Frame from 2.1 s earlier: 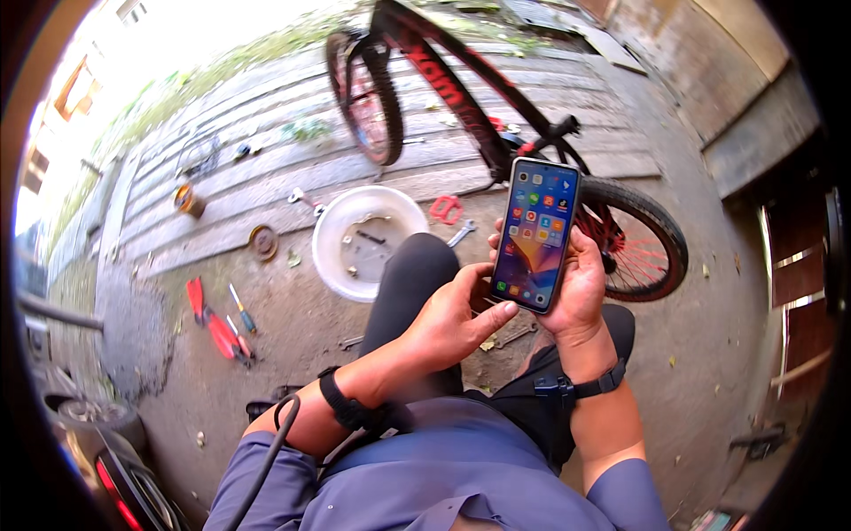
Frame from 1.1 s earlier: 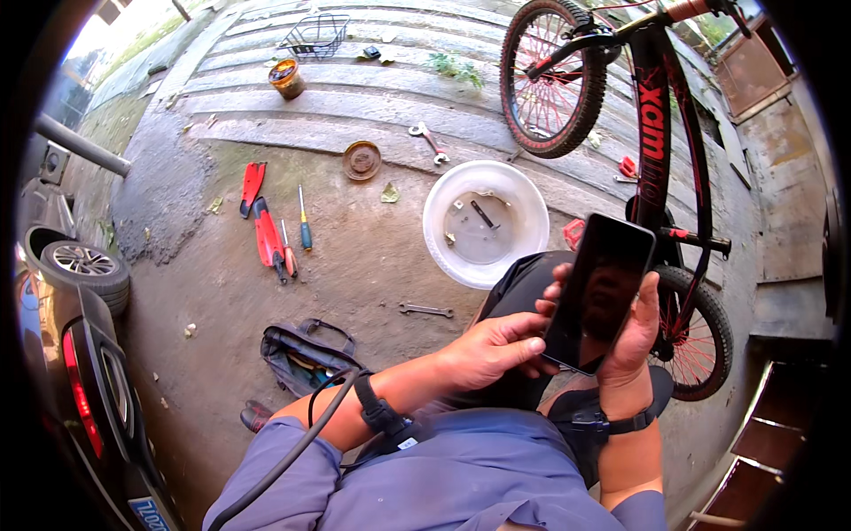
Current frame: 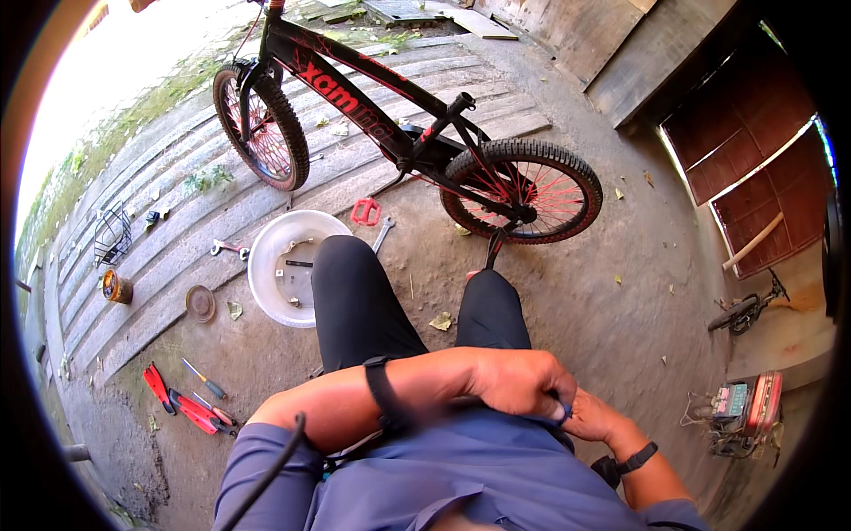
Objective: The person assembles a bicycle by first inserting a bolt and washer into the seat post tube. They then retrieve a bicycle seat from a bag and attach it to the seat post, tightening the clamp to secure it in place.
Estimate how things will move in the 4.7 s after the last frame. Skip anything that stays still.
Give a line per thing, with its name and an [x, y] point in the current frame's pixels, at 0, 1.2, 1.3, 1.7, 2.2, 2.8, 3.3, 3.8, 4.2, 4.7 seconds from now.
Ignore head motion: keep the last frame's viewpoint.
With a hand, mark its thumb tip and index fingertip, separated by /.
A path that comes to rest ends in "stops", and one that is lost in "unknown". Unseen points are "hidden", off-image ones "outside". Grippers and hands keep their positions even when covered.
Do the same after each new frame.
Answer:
left hand: [560, 415]/[560, 414] [564, 456]/[564, 452] [565, 455]/[564, 452] [564, 460]/[564, 456] [555, 475]/[559, 470] [560, 463]/[559, 456] [562, 459]/[563, 453] [543, 394]/[554, 389] [529, 398]/[537, 393] [538, 386]/[544, 378]
right hand: [556, 420]/[547, 394] [558, 445]/[550, 433] [554, 440]/[545, 426] [548, 440]/[532, 418] [534, 428]/[518, 382] [558, 413]/[559, 385] [548, 424]/[549, 389] [543, 401]/[542, 380] [556, 423]/[550, 392] [553, 415]/[541, 386]

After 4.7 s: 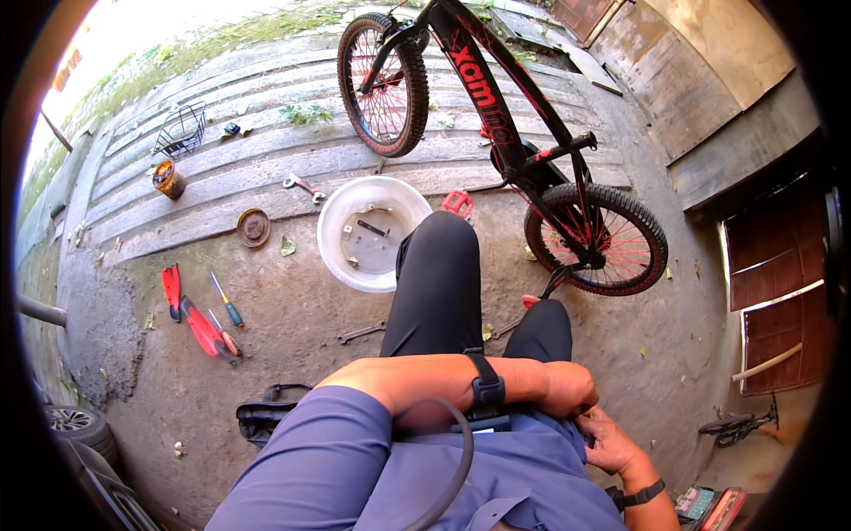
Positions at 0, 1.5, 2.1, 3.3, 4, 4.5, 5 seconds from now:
left hand: [571, 416]/[577, 411] [571, 417]/[578, 417] [561, 424]/[572, 418] [508, 339]/[508, 336] [512, 340]/[515, 331] [492, 330]/[499, 324] [515, 386]/[510, 377]
right hand: [573, 447]/[570, 418] [576, 435]/[578, 417] [570, 426]/[578, 407] [566, 426]/[579, 397] [562, 395]/[560, 395] [562, 417]/[563, 419] [554, 407]/[550, 400]

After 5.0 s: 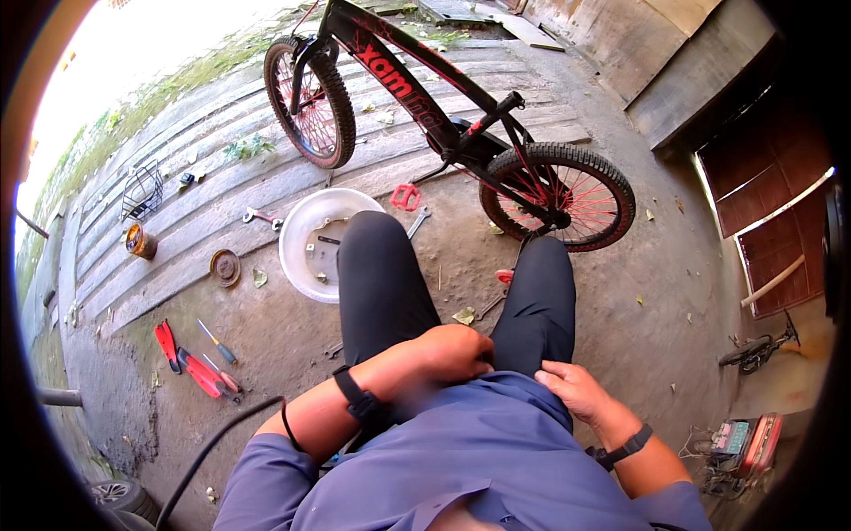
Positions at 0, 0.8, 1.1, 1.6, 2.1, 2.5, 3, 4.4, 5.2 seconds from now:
white plastic basin: [330, 244] [330, 244] [330, 244] [330, 244] [330, 244] [330, 244] [326, 265] [312, 246] [312, 246]
left hand: [488, 367]/[483, 360] [485, 352]/[478, 336] [479, 358]/[476, 348] [492, 359]/[495, 349] [318, 328]/[323, 329] [323, 314]/[326, 319] [321, 325]/[327, 329] [314, 117]/[307, 113] [250, 197]/[247, 196]
right hand: [537, 381]/[533, 374] [549, 371]/[547, 344] [552, 386]/[554, 347] [572, 365]/[574, 346] [564, 292]/[567, 285] [561, 246]/[560, 243] [565, 238]/[560, 236] [569, 160]/[575, 137] [583, 164]/[584, 149]

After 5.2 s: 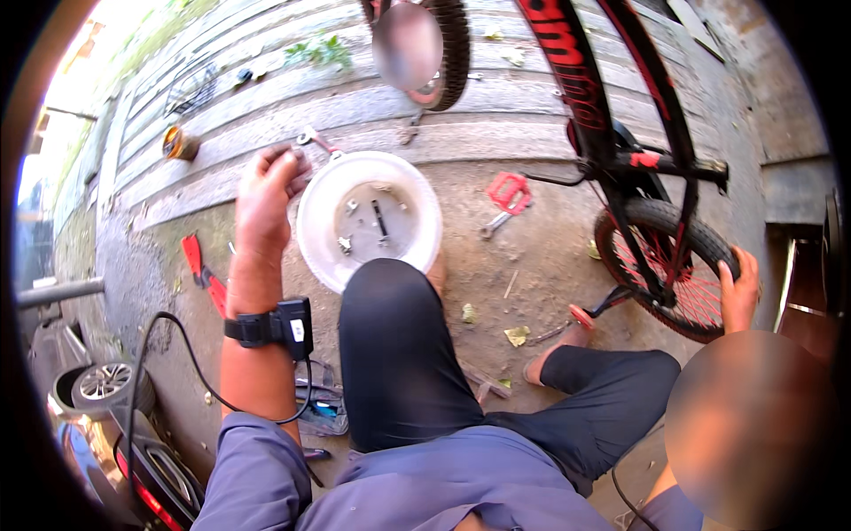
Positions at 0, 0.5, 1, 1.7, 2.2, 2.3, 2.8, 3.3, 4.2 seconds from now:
silver quick-release lever bolt: [383, 187] [383, 187] [383, 187] [390, 178] [640, 260] [644, 260] [646, 257] [643, 254] [654, 267]
small silver nut: hidden hidden hidden [383, 210] [607, 253] [619, 251] [610, 243] [602, 235] [612, 238]
small metal washer: hidden hidden hidden hidden [618, 258] [628, 257] [619, 249] [611, 241] [621, 244]
left hand: [289, 155]/[290, 146] [387, 232]/[385, 232] [409, 213]/[399, 220] [385, 211]/[380, 202] [597, 271]/[601, 245] [622, 265]/[621, 246] [611, 252]/[607, 239] [602, 231]/[588, 238] [611, 239]/[609, 238]
right hand: [727, 265]/[737, 249] [727, 278]/[736, 257] [673, 309]/[679, 282] [573, 275]/[567, 241] [667, 272]/[647, 221] [657, 270]/[651, 227] [642, 271]/[650, 249] [637, 264]/[650, 249] [641, 271]/[657, 257]

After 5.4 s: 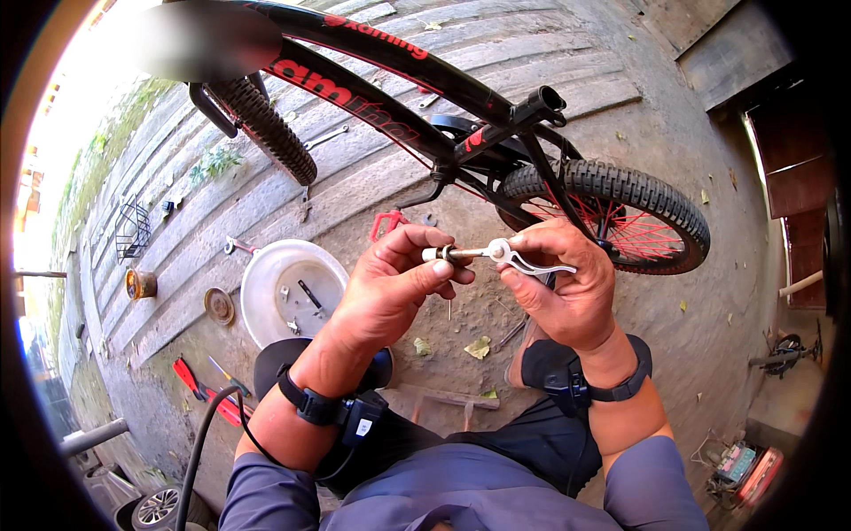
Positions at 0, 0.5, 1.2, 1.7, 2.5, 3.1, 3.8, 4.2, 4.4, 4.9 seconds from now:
silver quick-release lever bolt: [497, 252] [494, 256] [470, 263] [470, 264] [471, 265] [478, 256] [493, 247] stops
small metal washer: [448, 252] [451, 261] hidden hidden hidden hidden [486, 247] stops
left hand: [442, 266]/[447, 240] [451, 278]/[451, 253] [462, 278]/[453, 258] [461, 280]/[457, 260] [463, 276]/[462, 262] [458, 276]/[453, 248] [451, 269]/[448, 241] [444, 257]/[450, 246] stops
right hand: [506, 278]/[519, 243] [500, 276]/[508, 251] [491, 277]/[483, 255] [493, 280]/[486, 255] [485, 277]/[480, 257] [481, 272]/[479, 245] [487, 265]/[484, 236] [488, 261]/[485, 236] stops

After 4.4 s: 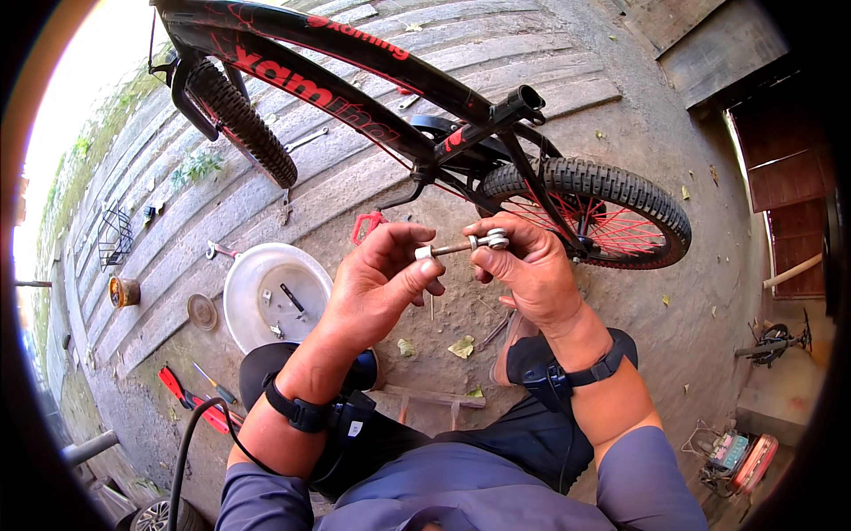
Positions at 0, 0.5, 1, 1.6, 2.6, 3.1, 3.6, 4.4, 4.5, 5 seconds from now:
silver quick-release lever bolt: [476, 242] [475, 243] [473, 242] [482, 243] [473, 247] [472, 241] [537, 197] [561, 79] [551, 80] [542, 84]
small metal washer: [473, 242] [471, 243] [467, 241] [477, 243] [465, 248] [443, 245] [424, 233] [418, 231] stops
left hand: [428, 255]/[431, 242] [425, 256]/[429, 248] [425, 257]/[426, 247] [433, 259]/[436, 248] [447, 252]/[460, 243] [438, 241]/[440, 242] [413, 232]/[421, 227] [408, 228]/[421, 224] stops
right hand: [473, 257]/[467, 233] [475, 257]/[467, 235] [473, 259]/[467, 233] [484, 256]/[477, 235] [471, 262]/[467, 234] [477, 261]/[464, 229] [557, 188]/[544, 169] [574, 62]/[567, 62] [563, 58]/[558, 60] [549, 67]/[544, 70]

